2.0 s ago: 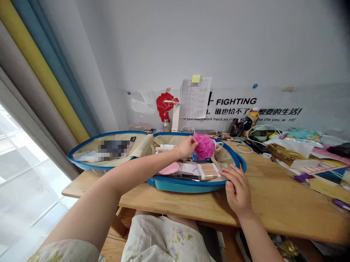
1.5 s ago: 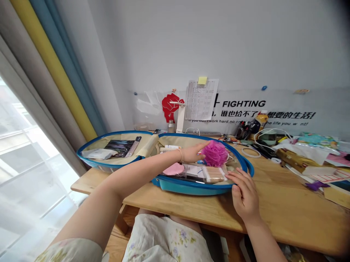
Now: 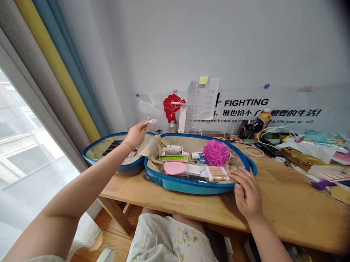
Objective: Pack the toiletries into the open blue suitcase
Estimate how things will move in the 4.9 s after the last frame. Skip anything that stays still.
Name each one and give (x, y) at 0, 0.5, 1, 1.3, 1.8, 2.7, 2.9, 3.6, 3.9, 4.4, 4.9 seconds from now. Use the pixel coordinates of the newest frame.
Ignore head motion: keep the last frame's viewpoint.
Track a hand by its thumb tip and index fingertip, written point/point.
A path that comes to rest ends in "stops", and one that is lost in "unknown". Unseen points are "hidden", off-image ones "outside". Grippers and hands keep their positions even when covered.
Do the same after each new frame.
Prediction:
blue suitcase: (163, 162) (163, 162) (163, 162) (163, 162) (163, 162) (163, 162) (163, 162) (163, 162) (163, 162) (165, 161) (200, 163)
white flat packet: (150, 122) (203, 152) (196, 155) stops
dark toothbrush multipack: (116, 148) (116, 148) (116, 148) (116, 148) (124, 147) (175, 159) stops
left hand: (145, 127)/(149, 119) (199, 153)/(203, 147) (207, 169)/(205, 158) (165, 134)/(166, 125) (128, 157)/(131, 144) (164, 154)/(176, 152) (160, 154)/(175, 155) (165, 156)/(170, 153) (125, 166)/(130, 160) (132, 169)/(135, 167) (180, 177)/(184, 174)
right hand: (236, 184)/(227, 175) (236, 184)/(227, 176) (237, 184)/(228, 175) (236, 184)/(228, 175) (236, 184)/(227, 175) (236, 184)/(228, 175) (237, 184)/(228, 176) (236, 184)/(227, 175) (224, 186)/(218, 177) (214, 188)/(215, 185) (290, 198)/(283, 193)

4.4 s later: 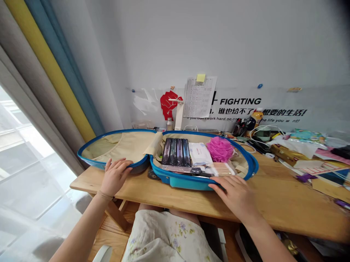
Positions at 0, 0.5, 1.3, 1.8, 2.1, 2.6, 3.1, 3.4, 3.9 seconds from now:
blue suitcase: (163, 158) (197, 160) (209, 159) stops
dark toothbrush multipack: (176, 154) (176, 154) (225, 156) (225, 156) (225, 153) (210, 127) (159, 145) stops
left hand: (129, 167)/(132, 165) (178, 174)/(181, 171) (138, 159)/(142, 154) (139, 163)/(141, 153) (142, 166)/(144, 156) stops
right hand: (211, 183)/(212, 180) (279, 191)/(273, 186) (228, 164)/(236, 161) (229, 161)/(240, 155) (237, 159)/(246, 146) (226, 135)/(231, 117) (169, 148)/(161, 136) (166, 150)/(160, 144) (165, 147)/(161, 139)

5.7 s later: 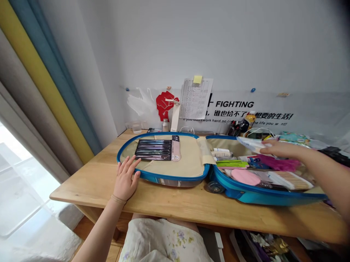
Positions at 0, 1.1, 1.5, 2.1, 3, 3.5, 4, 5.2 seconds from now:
white flat packet: (252, 144) (141, 162) (147, 163) stops
slim green and pink packet: (231, 162) (231, 162) (231, 162) (231, 162) (231, 162) (232, 155) (232, 148) (171, 163)
right hand: (257, 146)/(259, 140) (139, 170)/(135, 167) (147, 155)/(142, 151) (228, 148)/(222, 147) (228, 154)/(231, 155) unknown

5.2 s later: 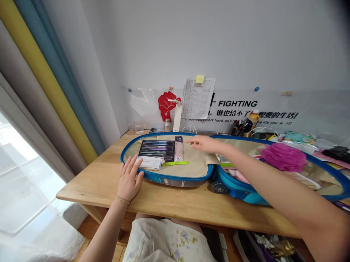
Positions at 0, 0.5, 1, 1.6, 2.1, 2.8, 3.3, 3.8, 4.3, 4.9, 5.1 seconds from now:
slim green and pink packet: hidden (230, 165) (229, 164) (233, 136) (173, 165) stops
slim green and pink packet: hidden hidden hidden (235, 164) (235, 164) (235, 164) (231, 164) (233, 138) (174, 165) (171, 165) (174, 167)
right hand: (193, 146)/(186, 146) (241, 167)/(234, 165) (240, 170)/(237, 167) (236, 142)/(236, 142) (180, 167)/(174, 164) (204, 146)/(197, 145) (240, 168)/(234, 164) (237, 144)/(232, 142) (179, 167)/(173, 164) (178, 163)/(169, 160) (203, 146)/(196, 146)

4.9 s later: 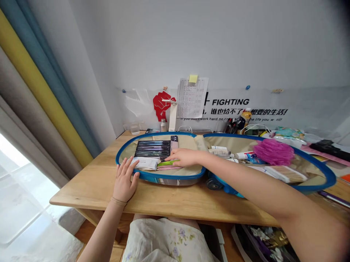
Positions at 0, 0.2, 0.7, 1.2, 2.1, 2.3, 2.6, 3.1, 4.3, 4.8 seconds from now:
pink bath loofah: (273, 152) (273, 152) (273, 152) (273, 152) (273, 152) (273, 152) (273, 152) (273, 152) (268, 151) (153, 134)
round pink sponge puff: (244, 174) (244, 174) (243, 174) (240, 155) (166, 167) (165, 168) (164, 168) (167, 166) stops
right hand: (174, 163)/(165, 160) (197, 145)/(190, 145) (247, 179)/(233, 172) (243, 152)/(236, 153) (164, 171)/(160, 173) (162, 171)/(158, 176) (158, 172)/(154, 174) (206, 135)/(201, 134) (252, 138)/(260, 139) (156, 132)/(156, 123)

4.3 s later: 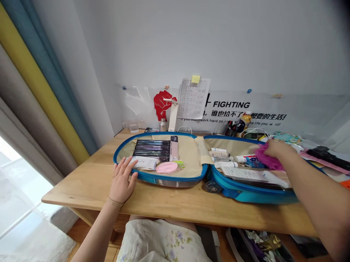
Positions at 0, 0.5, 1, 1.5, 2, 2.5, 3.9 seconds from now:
pink bath loofah: (269, 155) (154, 134) (128, 149) (130, 148) stops
toothpaste tube: (247, 159) (247, 159) (247, 159) (247, 159) (243, 153) (241, 151) (155, 154)
right hand: (252, 141)/(260, 142) (156, 131)/(156, 122) (129, 154)/(129, 148) (178, 131)/(171, 127) unknown

